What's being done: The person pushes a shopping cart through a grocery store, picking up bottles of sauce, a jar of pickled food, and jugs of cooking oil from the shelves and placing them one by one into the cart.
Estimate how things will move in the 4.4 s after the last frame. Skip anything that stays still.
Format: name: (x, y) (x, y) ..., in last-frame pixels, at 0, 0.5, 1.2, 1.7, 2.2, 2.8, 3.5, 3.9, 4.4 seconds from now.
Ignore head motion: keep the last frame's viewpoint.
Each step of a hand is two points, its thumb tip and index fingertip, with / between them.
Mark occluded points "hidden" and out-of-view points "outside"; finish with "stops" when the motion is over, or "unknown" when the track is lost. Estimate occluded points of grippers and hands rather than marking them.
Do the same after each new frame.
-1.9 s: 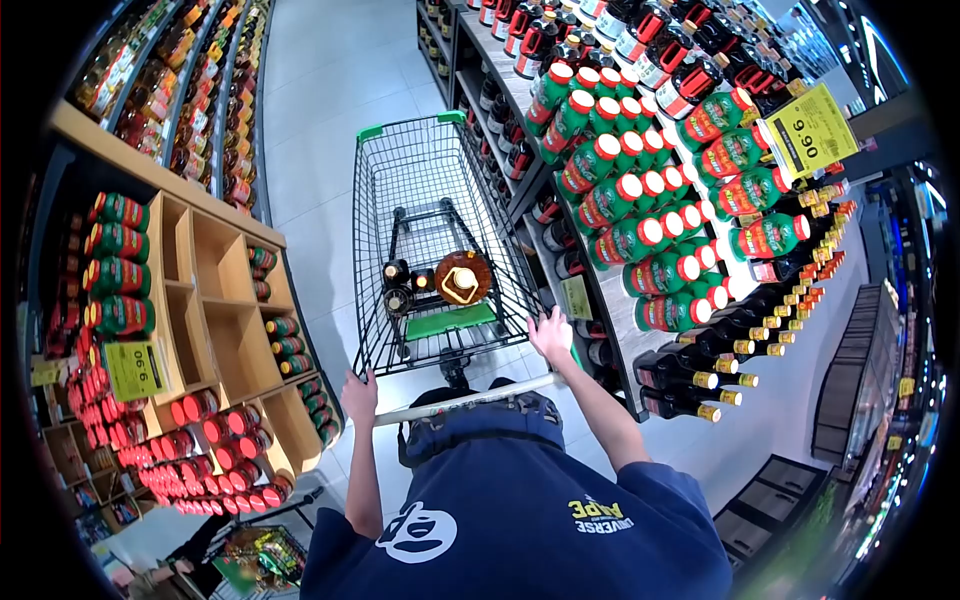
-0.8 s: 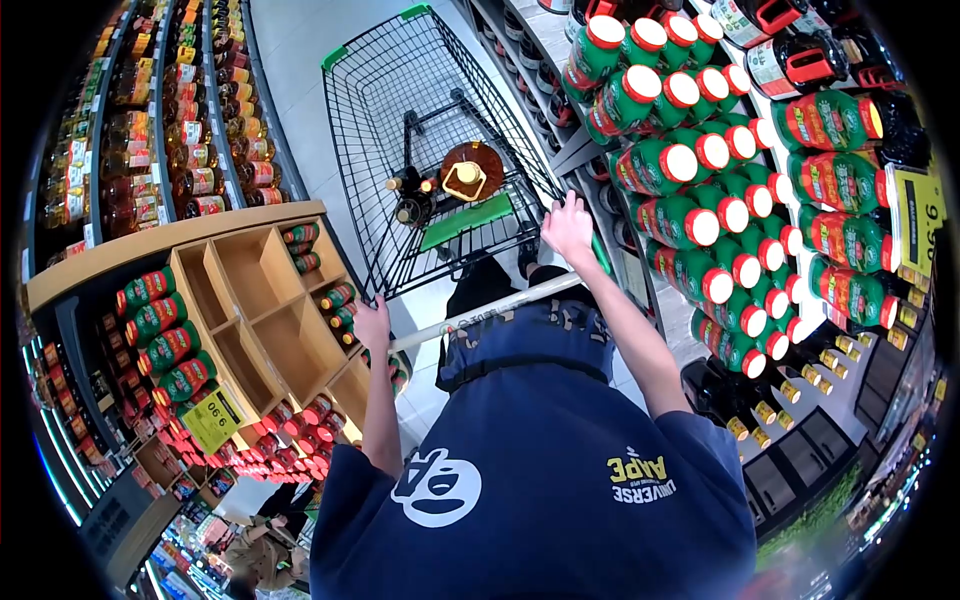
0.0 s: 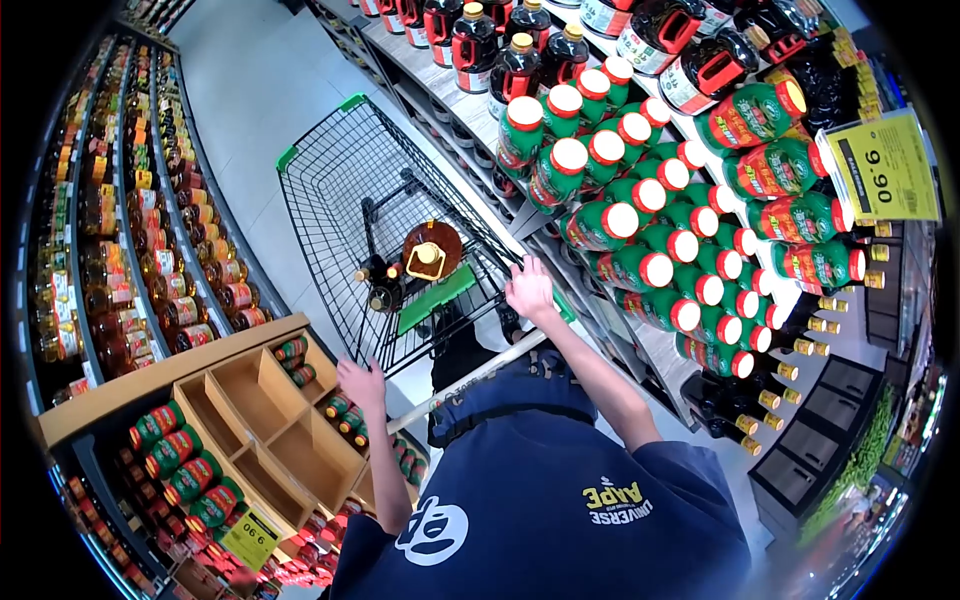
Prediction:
green oyster sauce bottle with red label: (555, 175) (551, 173) (547, 169) (527, 209) (521, 285) (527, 317) (525, 331) (516, 351) (510, 374)
left hand: (371, 360)/(343, 356) (564, 195)/(548, 161) (595, 171)/(570, 145) (570, 211)/(546, 184) (567, 313)/(539, 270) (542, 329)/(514, 296) (426, 339)/(444, 320) (399, 379)/(415, 353) (378, 399)/(398, 370)
right hand: (511, 285)/(517, 273) (549, 287)/(550, 274) (560, 289)/(557, 281) (557, 290)/(555, 280) (574, 270)/(540, 266) (595, 317)/(569, 305) (605, 372)/(623, 329) (580, 418)/(612, 383) (542, 450)/(588, 459)

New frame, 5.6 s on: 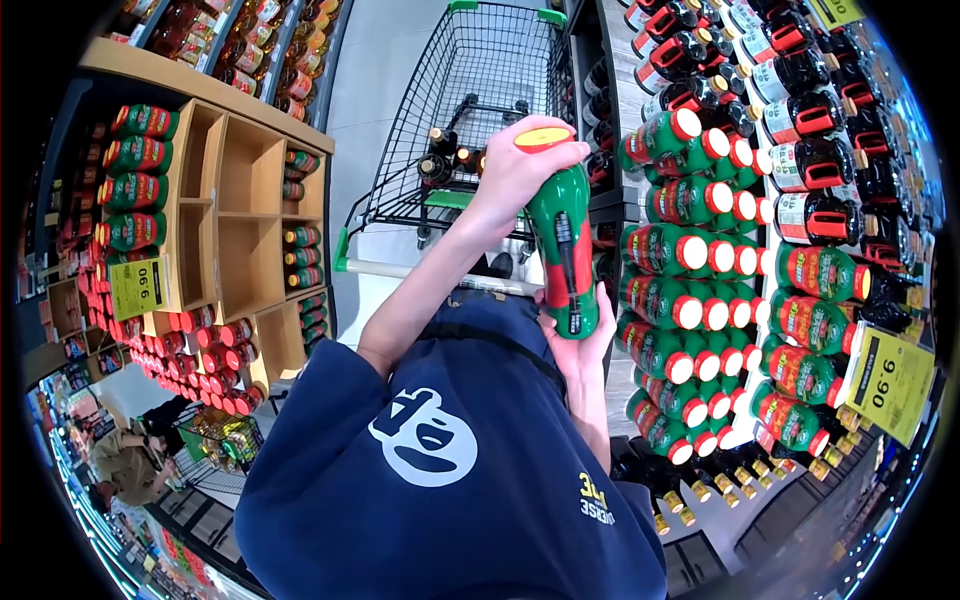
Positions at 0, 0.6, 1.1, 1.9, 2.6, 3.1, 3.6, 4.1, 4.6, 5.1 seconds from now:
wire shopping cart with green trim: (477, 127) (477, 127) (477, 127) (477, 127) (492, 136) (493, 135) (491, 135) (485, 130) (483, 106) (477, 84)
green oyster sauce bottle with red label: (562, 237) (559, 250) (546, 254) (485, 136) (534, 82) (558, 114) (559, 123) (540, 92) stops
left hand: (579, 149)/(576, 137) (604, 158)/(601, 160) (573, 160)/(574, 167) (472, 110)/(464, 100) (538, 98)/(529, 83) (552, 147)/(560, 137) (544, 141)/(561, 136) (438, 126)/(445, 118) (373, 166)/(359, 180) (369, 137)/(367, 147)
right hand: (603, 284)/(569, 266) (553, 303)/(509, 310) (566, 299)/(504, 309) (524, 215)/(489, 213) (574, 216)/(589, 219) (572, 214)/(590, 217) (571, 214)/(591, 215) (570, 211)/(588, 209) (572, 183)/(586, 179) (571, 142)/(585, 140)

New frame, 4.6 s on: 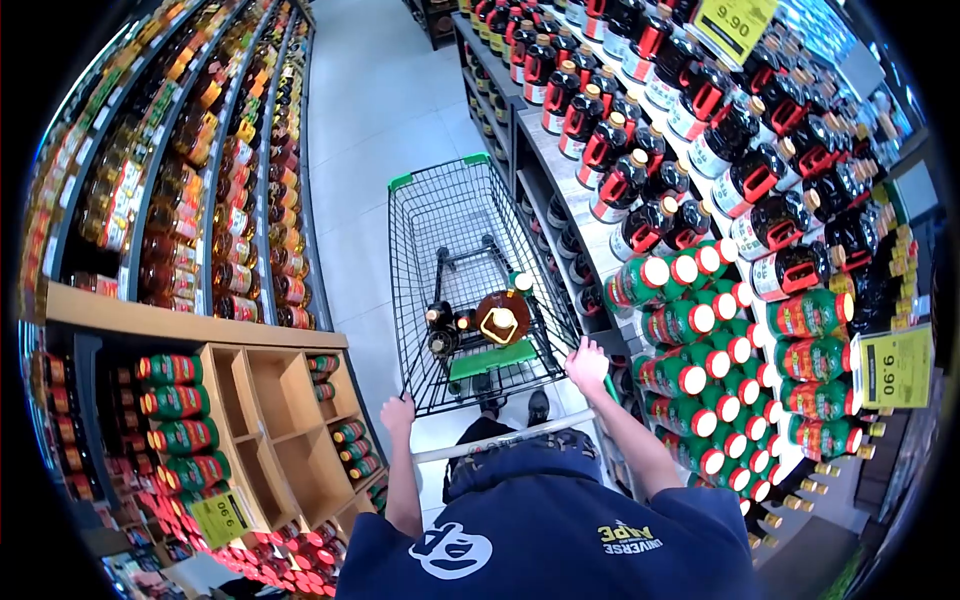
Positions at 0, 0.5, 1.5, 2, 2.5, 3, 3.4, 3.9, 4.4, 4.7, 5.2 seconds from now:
wire shopping cart with green trim: (471, 288) (457, 270) (448, 223) (446, 203) (442, 197) (439, 183) (430, 166) (419, 149) (412, 137) (410, 129) (413, 119)
left hand: (406, 393)/(398, 405) (392, 371)/(394, 378) (377, 297)/(377, 310) (372, 273)/(370, 283) (373, 261)/(370, 271) (370, 244)/(368, 252) (361, 219)/(359, 228) (353, 192)/(353, 201) (349, 177)/(349, 185) (347, 165)/(347, 173) (348, 150)/(347, 157)
right hand: (575, 353)/(585, 343) (562, 318)/(573, 308) (537, 243)/(549, 237) (529, 214)/(539, 209) (527, 202)/(535, 197) (517, 181)/(526, 178) (501, 157)/(511, 152) (484, 133)/(493, 130) (476, 123)/(486, 120) (471, 115)/(480, 112) (469, 102)/(477, 99)

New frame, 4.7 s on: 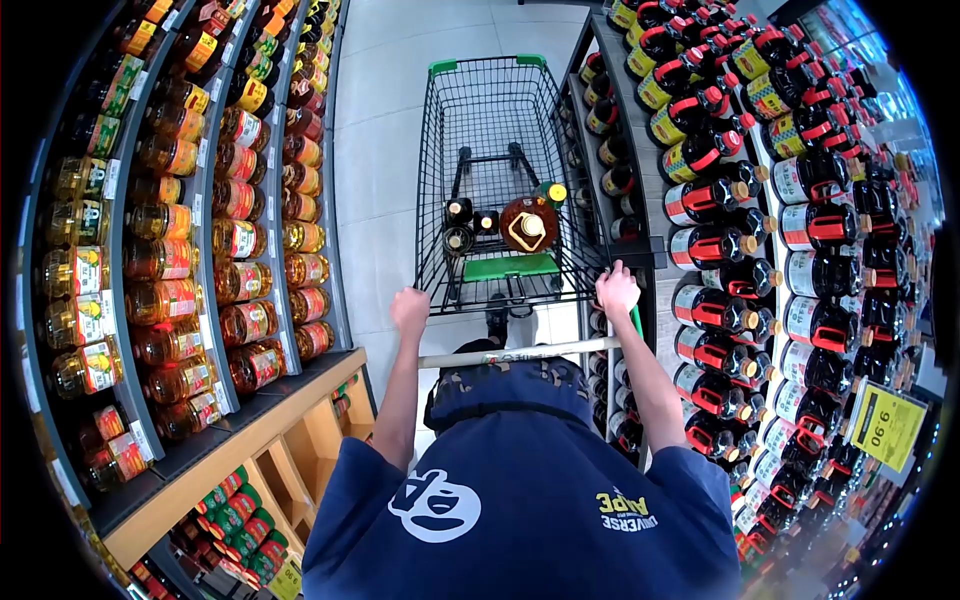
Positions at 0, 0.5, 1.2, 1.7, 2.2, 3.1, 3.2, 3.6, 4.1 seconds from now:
wire shopping cart with green trim: (498, 192) (512, 162) (530, 118) (533, 101) (528, 82) (494, 35) (490, 31) (481, 17) (481, 3)
left hand: (418, 294)/(416, 299) (419, 259)/(414, 265) (425, 211)/(418, 222) (429, 193)/(422, 203) (428, 171)/(422, 182) (405, 102)/(404, 109) (403, 96)/(401, 102) (398, 79)/(396, 85) (401, 57)/(398, 63)
right hand: (607, 273)/(618, 269) (609, 245)/(620, 241) (616, 197)/(626, 192) (617, 176)/(627, 172) (614, 155)/(625, 151) (579, 95)/(591, 94) (575, 90)/(587, 88) (565, 73)/(576, 73) (560, 53)/(571, 54)

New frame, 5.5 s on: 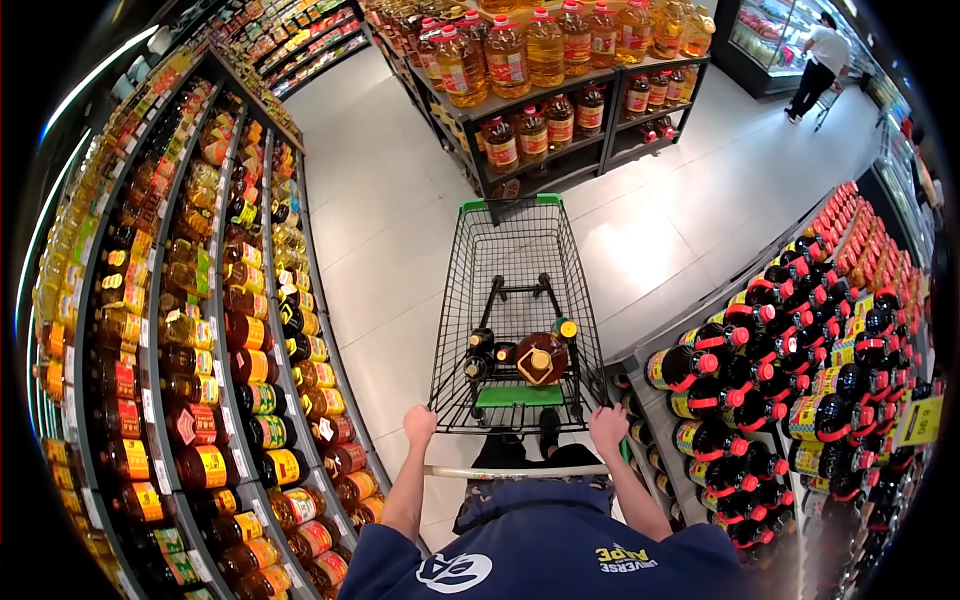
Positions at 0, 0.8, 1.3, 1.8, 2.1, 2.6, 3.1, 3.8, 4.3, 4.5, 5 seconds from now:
wire shopping cart with green trim: (514, 321) (527, 285) (547, 274) (583, 256) (602, 250) (624, 246) (642, 248) (650, 259) (649, 258) (651, 258) (646, 246)
left hand: (428, 413)/(428, 414) (415, 339)/(413, 342) (430, 308)/(427, 310) (464, 263)/(458, 265) (486, 235)/(478, 238) (518, 210)/(510, 212) (544, 197)/(535, 199) (556, 199)/(547, 200) (557, 200)/(548, 201) (558, 201)/(548, 202) (590, 229)/(598, 220)
right hand: (602, 408)/(607, 416) (576, 381)/(577, 392) (583, 370)/(584, 383) (600, 355)/(600, 361) (606, 343)/(618, 347) (613, 335)/(625, 334) (620, 330)/(625, 329) (618, 339)/(624, 339) (614, 342)/(617, 343) (623, 341)/(625, 347) (690, 376)/(698, 395)

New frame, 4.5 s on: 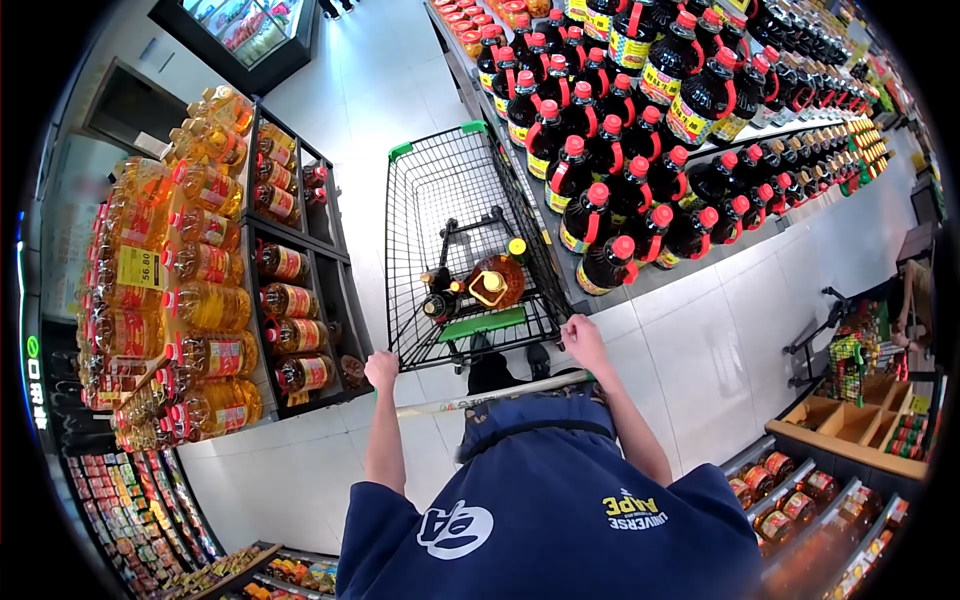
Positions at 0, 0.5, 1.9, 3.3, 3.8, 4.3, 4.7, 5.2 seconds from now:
dark soy sauce jug with red cap and yellow label: (605, 265) (605, 265) (581, 299) (505, 327) (506, 334) (506, 337) (507, 343) (510, 347)
left hand: (386, 352)/(385, 360) (427, 329)/(417, 317) (512, 302)/(545, 293) (468, 385)/(499, 356) (468, 388)/(505, 358) (485, 379)/(524, 362) (513, 376)/(539, 367) (516, 375)/(543, 372)
right hand: (564, 330)/(572, 330) (630, 282)/(652, 277) (581, 317)/(594, 289) (500, 263)/(502, 273) (507, 270)/(509, 280) (516, 283)/(526, 297) (524, 290)/(522, 312) (530, 302)/(524, 325)

